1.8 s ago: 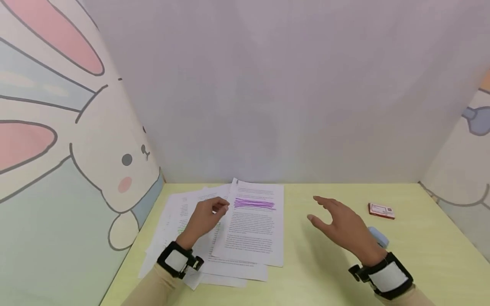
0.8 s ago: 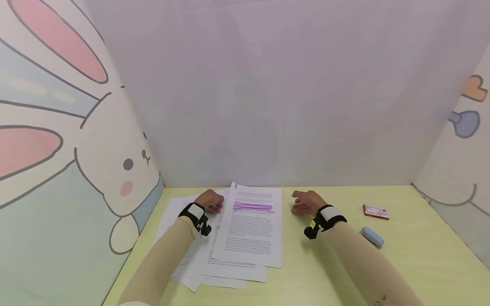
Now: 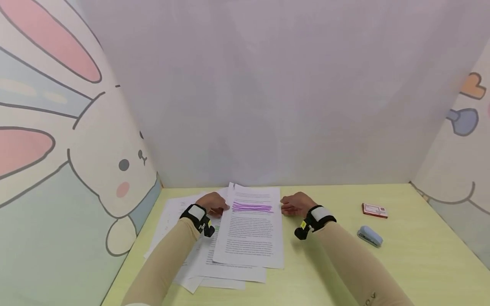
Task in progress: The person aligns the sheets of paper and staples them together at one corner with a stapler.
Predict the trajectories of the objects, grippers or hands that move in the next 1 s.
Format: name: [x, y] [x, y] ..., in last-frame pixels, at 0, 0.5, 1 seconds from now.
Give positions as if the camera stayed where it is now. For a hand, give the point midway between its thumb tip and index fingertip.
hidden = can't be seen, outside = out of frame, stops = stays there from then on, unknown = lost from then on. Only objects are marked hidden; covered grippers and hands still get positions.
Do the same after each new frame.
purple-highlighted paper sheet: [251, 224] [252, 223] [261, 219]

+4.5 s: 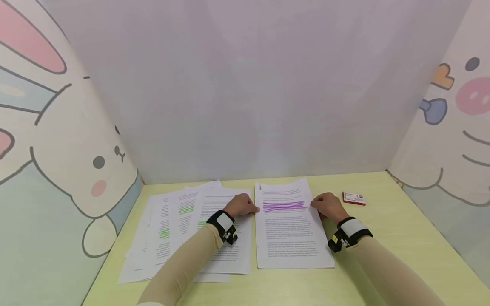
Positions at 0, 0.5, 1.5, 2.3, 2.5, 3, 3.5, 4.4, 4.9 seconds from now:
left hand: [258, 212] [260, 204] [260, 200] [238, 193] [224, 193] [193, 200] [190, 209] [196, 210] [199, 208]
right hand: [314, 205] [314, 205] [315, 203] [307, 197] [301, 195] [278, 188] [260, 195] [254, 201] [254, 202]

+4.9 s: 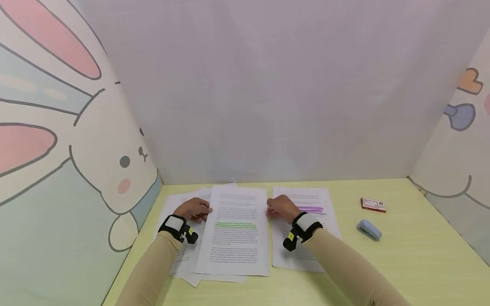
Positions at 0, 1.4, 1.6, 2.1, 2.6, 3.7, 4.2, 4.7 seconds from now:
green-highlighted paper sheet: [237, 229] [235, 218] [238, 214] [248, 209] [258, 207] [285, 205] [295, 207] [303, 210]
left hand: [215, 209] [215, 200] [219, 198] [228, 192] [237, 191] [262, 188] [271, 189] [279, 191]
right hand: [271, 204] [262, 201] [265, 197] [276, 192] [287, 189] [314, 189] [324, 192] [332, 195]

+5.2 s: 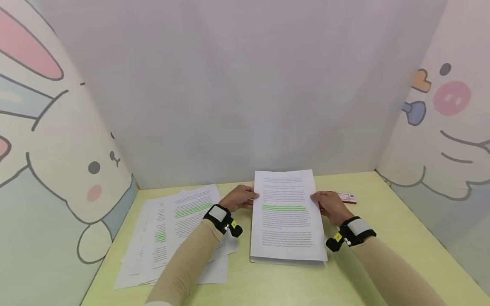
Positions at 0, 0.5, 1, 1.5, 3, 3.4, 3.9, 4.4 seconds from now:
left hand: [262, 195] [263, 201] [261, 203] [257, 201] stops
right hand: [313, 194] [313, 199] [311, 201] [308, 202] [310, 203] [313, 201] [313, 204] [312, 205]

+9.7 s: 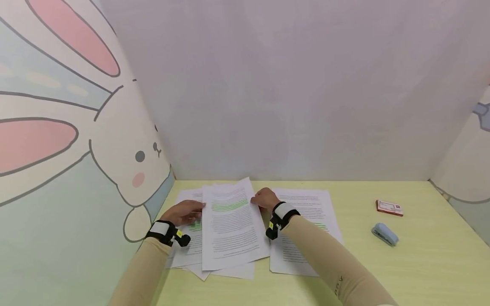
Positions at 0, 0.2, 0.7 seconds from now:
green-highlighted paper sheet: [231, 223] [228, 220] [229, 209]
left hand: [209, 206] [205, 203] [205, 190]

